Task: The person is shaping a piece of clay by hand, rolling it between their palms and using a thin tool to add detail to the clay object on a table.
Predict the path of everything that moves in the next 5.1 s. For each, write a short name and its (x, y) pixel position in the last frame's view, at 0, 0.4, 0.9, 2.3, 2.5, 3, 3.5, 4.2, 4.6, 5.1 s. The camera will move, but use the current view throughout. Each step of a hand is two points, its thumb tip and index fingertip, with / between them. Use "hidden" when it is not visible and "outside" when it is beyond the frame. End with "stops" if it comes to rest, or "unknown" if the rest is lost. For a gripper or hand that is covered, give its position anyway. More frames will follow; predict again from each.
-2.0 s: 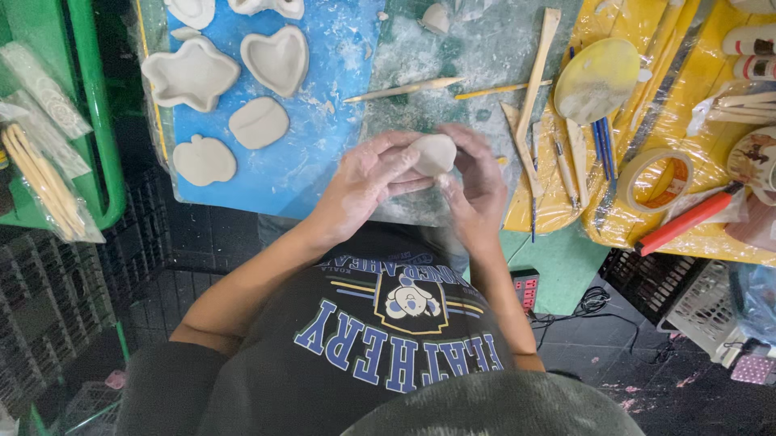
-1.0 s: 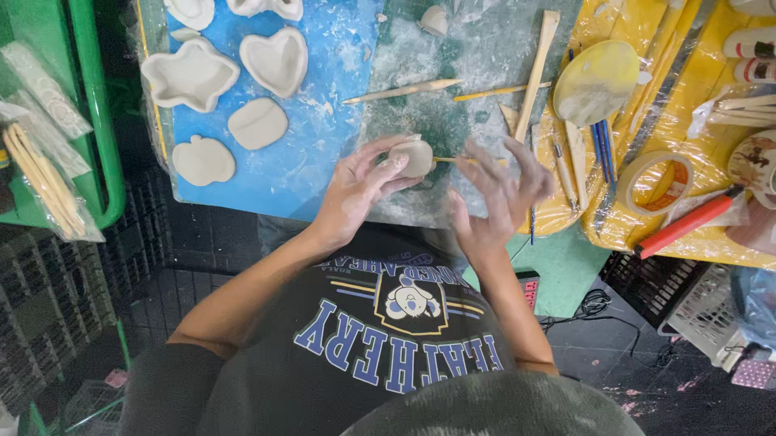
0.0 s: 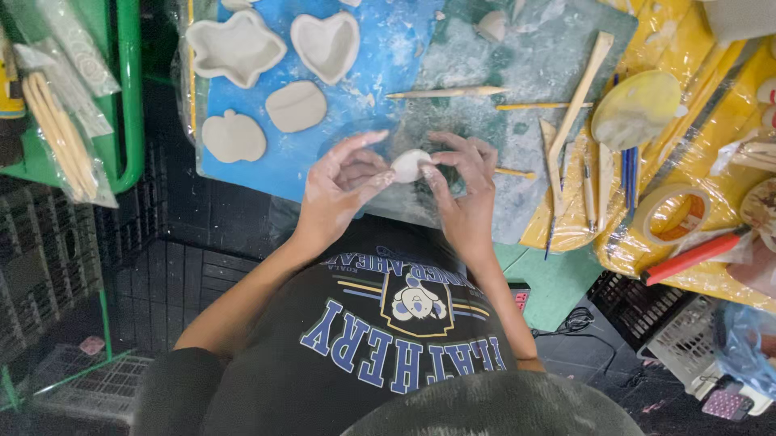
small round clay disc: (410, 166) (388, 174) (416, 161) (369, 170) (353, 166) (360, 175) (354, 160) hidden hidden (383, 163)
small clay lump: (492, 25) (492, 25) (492, 25) (492, 25) (492, 25) (492, 25) (492, 25) (492, 25) (498, 88) (476, 166)
left hand: (390, 182)/(382, 133) (383, 192)/(385, 155) (370, 166)/(374, 132) (344, 181)/(343, 140) (351, 177)/(356, 158) (360, 172)/(365, 163) (329, 164)/(326, 137) (380, 157)/(388, 118) (417, 141)/(429, 101) (478, 174)/(497, 157)
right hand: (425, 171)/(432, 164) (410, 171)/(420, 167) (427, 174)/(438, 167) (396, 166)/(390, 172) (390, 173)/(387, 165) (393, 177)/(396, 162) (376, 176)/(383, 151) (486, 76)/(517, 37) (500, 96)/(498, 82) (478, 168)/(478, 154)

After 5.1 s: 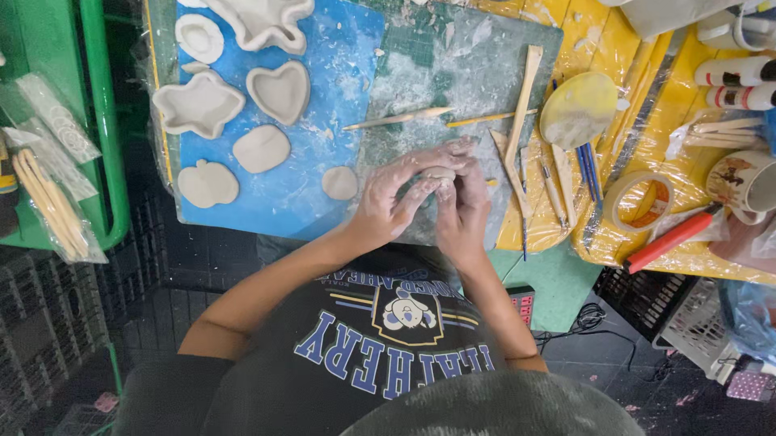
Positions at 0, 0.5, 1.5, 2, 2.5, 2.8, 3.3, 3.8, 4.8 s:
small clay lump: (439, 176) (439, 159) (434, 183) (428, 200) (428, 194) (429, 195) (424, 211) (436, 207) hidden
left hand: (434, 183)/(449, 165) (426, 165)/(444, 160) (432, 199)/(445, 177) (420, 202)/(423, 186) (418, 204)/(428, 177) (430, 179)/(445, 151) (420, 218)/(428, 192) (418, 178)/(454, 176) (406, 138)/(444, 169)
right hand: (441, 178)/(439, 165) (440, 170)/(434, 162) (429, 197)/(465, 181) (421, 207)/(437, 195) (432, 199)/(425, 185) (429, 199)/(432, 179) (411, 222)/(420, 184) (420, 203)/(433, 190) (463, 160)/(457, 149)

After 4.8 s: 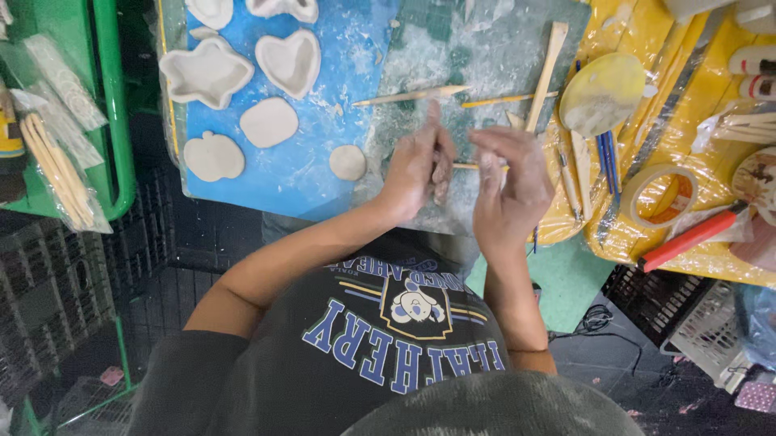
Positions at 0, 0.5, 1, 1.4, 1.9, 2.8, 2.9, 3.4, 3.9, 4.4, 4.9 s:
left hand: (424, 123)/(462, 156) (425, 125)/(453, 93) (417, 94)/(484, 95) (452, 118)/(483, 44) (426, 107)/(471, 40) (421, 133)/(462, 59) (405, 133)/(457, 59) (377, 123)/(442, 57) (406, 151)/(444, 71) (417, 144)/(461, 99) (422, 133)/(481, 85)
right hand: (485, 145)/(479, 133) (438, 176)/(448, 138) (433, 145)/(476, 52) (492, 125)/(517, 25) (428, 143)/(490, 48) (420, 137)/(503, 54) (424, 157)/(484, 70) (444, 147)/(515, 87) (477, 135)/(562, 87) (462, 101)/(487, 68) (474, 169)/(564, 91)

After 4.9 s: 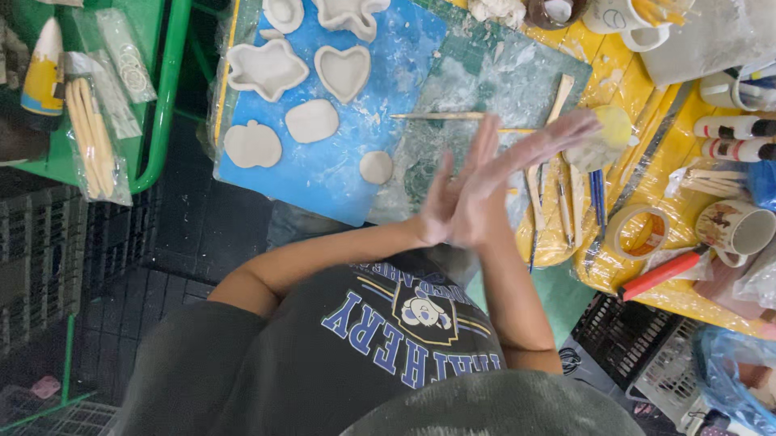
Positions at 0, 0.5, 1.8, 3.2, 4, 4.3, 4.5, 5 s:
small clay lump: hidden hidden (467, 312) (506, 189) (472, 217) (480, 217) (483, 210) (489, 193)
left hand: (444, 149)/(493, 119) (422, 154)/(482, 92) (468, 317)/(478, 306) (467, 186)/(484, 176) (467, 227)/(482, 210) (478, 217)/(483, 206) (482, 180)/(487, 170) (475, 174)/(484, 142)
right hand: (487, 185)/(563, 131) (505, 176)/(614, 110) (474, 327)/(485, 301) (502, 196)/(507, 186) (472, 219)/(470, 219) (482, 220)/(471, 221) (510, 198)/(502, 201) (487, 200)/(499, 194)

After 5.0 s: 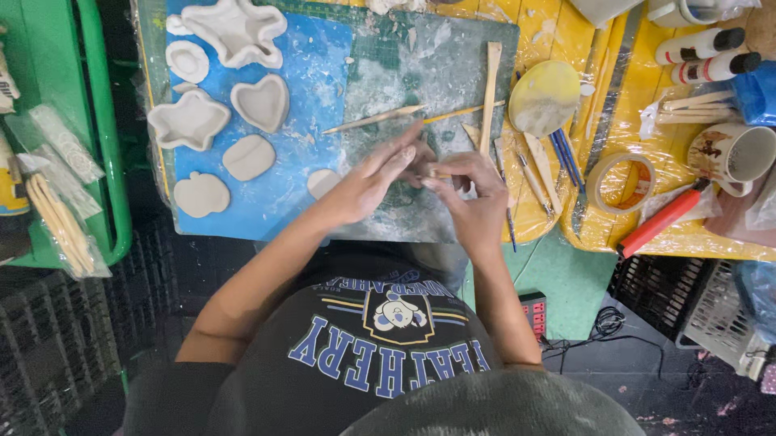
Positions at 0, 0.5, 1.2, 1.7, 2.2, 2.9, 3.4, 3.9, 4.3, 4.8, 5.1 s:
small clay lump: (430, 173) (414, 191) (412, 188) (410, 202) (408, 217) hidden hidden hidden hidden hidden hidden
left hand: (409, 157)/(417, 122) (418, 193)/(435, 179) (402, 186)/(424, 175) (414, 196)/(425, 167) (431, 188)/(448, 194) (375, 185)/(399, 93) (373, 160)/(416, 89) (368, 125)/(422, 83) (395, 135)/(409, 76) (389, 125)/(429, 80) (351, 118)/(402, 61)
right hand: (428, 181)/(438, 171) (414, 200)/(451, 161) (413, 195)/(422, 182) (412, 194)/(425, 186) (410, 222)/(431, 138) (365, 202)/(386, 98) (417, 164)/(449, 72) (383, 186)/(435, 100) (371, 223)/(420, 107) (393, 199)/(467, 103) (385, 202)/(440, 111)

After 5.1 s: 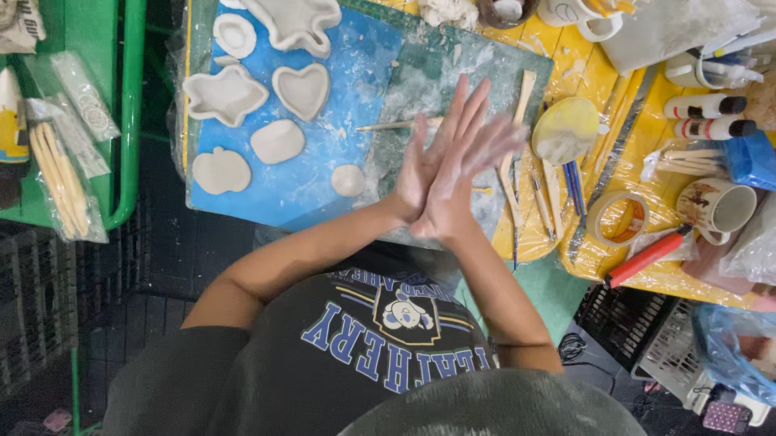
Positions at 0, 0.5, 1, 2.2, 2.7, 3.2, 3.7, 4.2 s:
small clay lump: hidden hidden hidden hidden hidden (428, 185) (416, 190) (425, 202)
left hand: (400, 126)/(452, 82) (409, 127)/(463, 76) (393, 132)/(445, 80) (388, 153)/(428, 62) (387, 170)/(414, 74) (364, 151)/(426, 99) (357, 138)/(407, 83) (423, 180)/(456, 160)
right hand: (411, 211)/(477, 133) (411, 138)/(472, 100) (424, 146)/(474, 90) (408, 171)/(478, 112) (427, 158)/(480, 108) (439, 146)/(494, 89) (426, 161)/(468, 109) (496, 191)/(563, 143)

